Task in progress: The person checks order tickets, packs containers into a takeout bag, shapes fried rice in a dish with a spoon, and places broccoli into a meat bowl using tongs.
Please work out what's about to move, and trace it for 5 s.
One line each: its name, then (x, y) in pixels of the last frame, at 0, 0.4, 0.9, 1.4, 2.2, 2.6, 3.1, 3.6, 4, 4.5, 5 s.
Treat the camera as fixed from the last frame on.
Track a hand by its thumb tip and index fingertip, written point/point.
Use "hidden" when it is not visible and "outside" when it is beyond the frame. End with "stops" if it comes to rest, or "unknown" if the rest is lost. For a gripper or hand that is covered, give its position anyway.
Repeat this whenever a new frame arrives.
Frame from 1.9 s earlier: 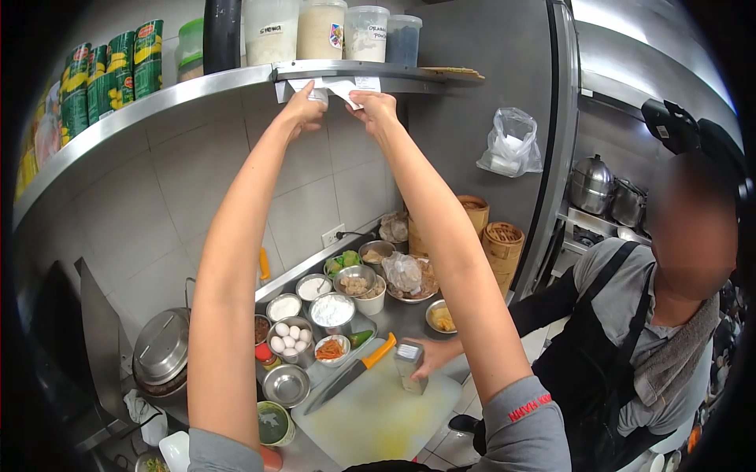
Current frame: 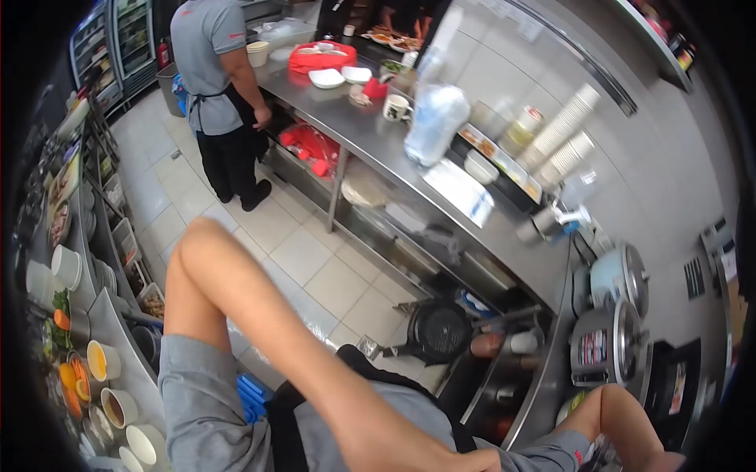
printed order ticket: hidden hidden hidden (272, 24) (311, 7) (334, 24) (363, 29) (379, 34) (381, 56) (388, 56) (388, 56)
printed order ticket: hidden hidden hidden hidden hidden hidden (338, 31) (341, 22) (338, 24) (338, 24) (309, 21)
left hand: outside (350, 93)/(363, 98) (284, 25)/(284, 19) (266, 27)/(264, 24) (308, 6)/(310, 6) (331, 22)/(336, 22) (341, 26)/(347, 24) (337, 23)/(330, 19) (335, 26)/(333, 24) (335, 25)/(334, 24) (302, 26)/(292, 18)

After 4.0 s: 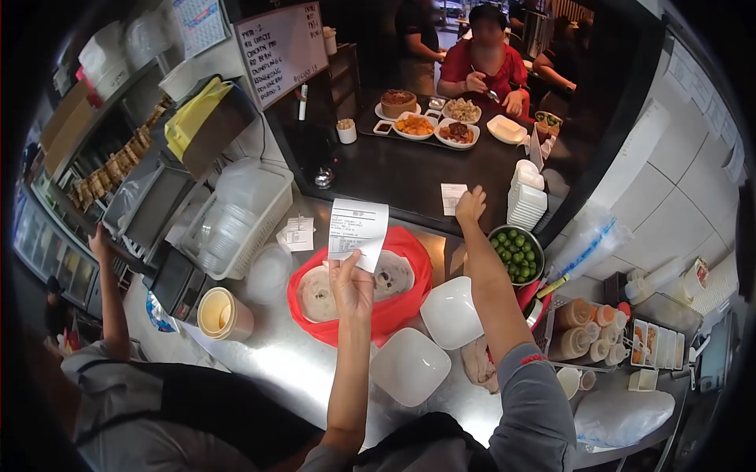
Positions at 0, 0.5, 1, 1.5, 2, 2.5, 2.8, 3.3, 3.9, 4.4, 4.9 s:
printed order ticket: (454, 198) (464, 186) stops
printed order ticket: (358, 234) (362, 243) outside hidden hidden hidden hidden hidden hidden hidden hidden
left hand: (358, 252)/(343, 233) (361, 262)/(349, 240) outside unknown
right hand: (465, 200)/(465, 196) (434, 171)/(434, 177) (364, 468)/(338, 447) unknown

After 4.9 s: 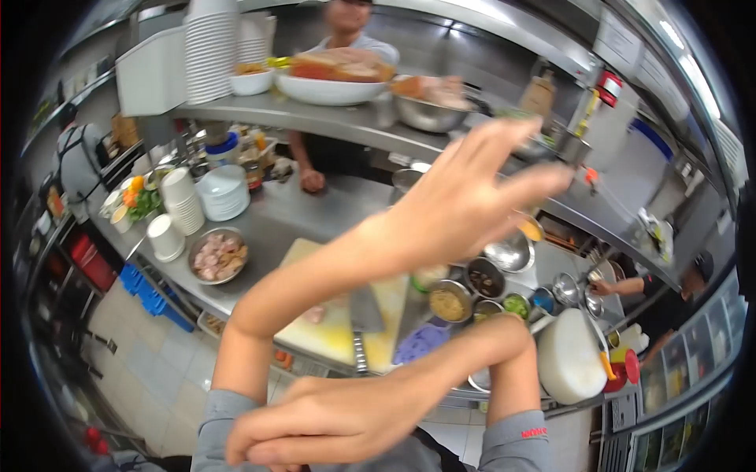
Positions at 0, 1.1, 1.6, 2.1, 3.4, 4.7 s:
left hand: (512, 213)/(560, 181) (63, 342)/(61, 335) unknown
right hand: (263, 461)/(270, 465) (79, 348)/(80, 349) unknown

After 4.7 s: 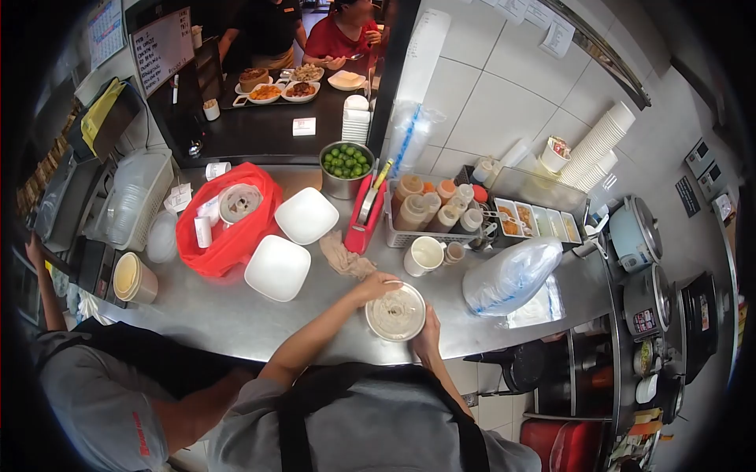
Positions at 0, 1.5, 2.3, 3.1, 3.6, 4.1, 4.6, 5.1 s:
white paper tub: (395, 312) (377, 282) (381, 301) (382, 306) (375, 328) (376, 317) stops
clear round plastic lid: (395, 310) (377, 281) (381, 302) (381, 302) (375, 325) (390, 328) (450, 316) (456, 320)
left hand: (401, 286)/(402, 288) (355, 264)/(358, 262) (398, 314)/(404, 319) (342, 269)/(354, 275) (359, 296)/(364, 307) (329, 284)/(333, 271) (289, 344)/(294, 346) (261, 297)/(263, 297)
right hand: (429, 305)/(420, 305) (486, 329)/(484, 332) (431, 291)/(427, 286) (407, 289)/(409, 283) (374, 289)/(385, 294) (394, 324)/(409, 324) (438, 329)/(449, 328) (411, 318)/(409, 320)

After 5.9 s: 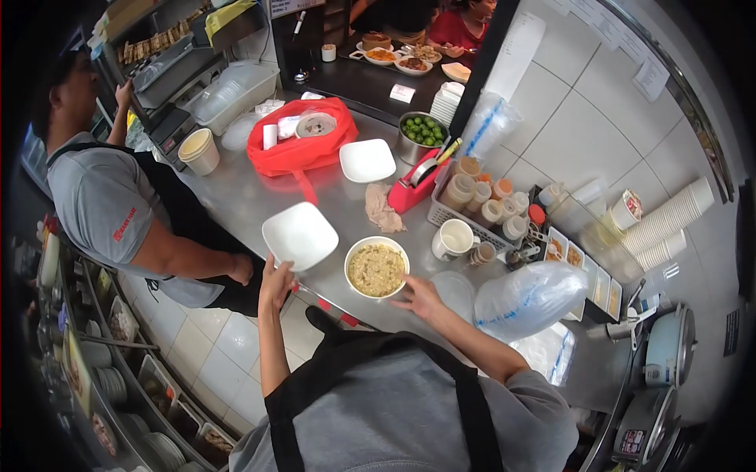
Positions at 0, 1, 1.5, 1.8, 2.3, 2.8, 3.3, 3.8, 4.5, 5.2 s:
white paper tub: (377, 268) (361, 248) (366, 230) (395, 213) (319, 199) (217, 186) (218, 185) (210, 171) stops
white square dish: (300, 236) (342, 264) (357, 261) (359, 253) stops
stack of used paper tubs: (200, 152) (200, 152) (200, 152) (200, 152) (200, 152) (200, 152) (201, 152) (194, 135) (202, 155) (202, 155)
left hand: (292, 264)/(282, 247) (346, 276)/(337, 255) (341, 278)/(335, 262) (303, 267)/(311, 272) (307, 246)/(301, 235) (219, 199)/(212, 197) (220, 198)/(214, 197) (213, 175)/(201, 173) (210, 171)/(215, 161) (510, 298)/(527, 286)
right hand: (401, 278)/(399, 277) (371, 277)/(368, 245) (387, 235)/(391, 227) (425, 224)/(427, 220) (394, 241)/(387, 233) (213, 158)/(206, 142) (204, 153)/(198, 147) (196, 136)/(196, 133) (195, 160)/(206, 130) (581, 289)/(633, 301)

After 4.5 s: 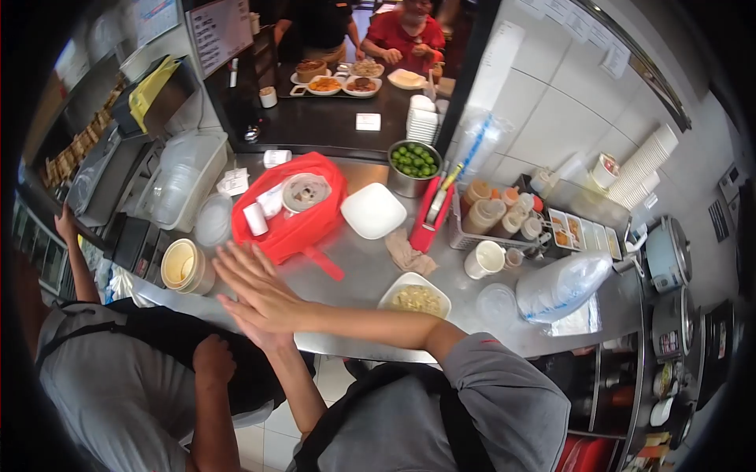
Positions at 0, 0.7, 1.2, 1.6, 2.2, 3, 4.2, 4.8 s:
white square dish: (415, 301) (415, 301) (415, 301) (415, 301) (407, 308) (419, 316) stops
white plastic spoon: hidden (694, 286) (665, 239) (644, 269) (586, 328) (466, 330) (468, 317) (478, 337)
left hand: (235, 304)/(231, 286) (582, 308)/(587, 293) (594, 295)/(592, 281) (394, 337)/(383, 332) (376, 327)/(372, 316) (412, 347)/(398, 334) (416, 343)/(412, 337) (388, 322)/(378, 318)
right hand: (229, 313)/(218, 268) (636, 295)/(664, 288) (656, 236)/(664, 232) (638, 269)/(639, 270) (587, 336)/(576, 327) (477, 317)/(458, 306) (473, 317)/(463, 305) (486, 330)/(474, 320)

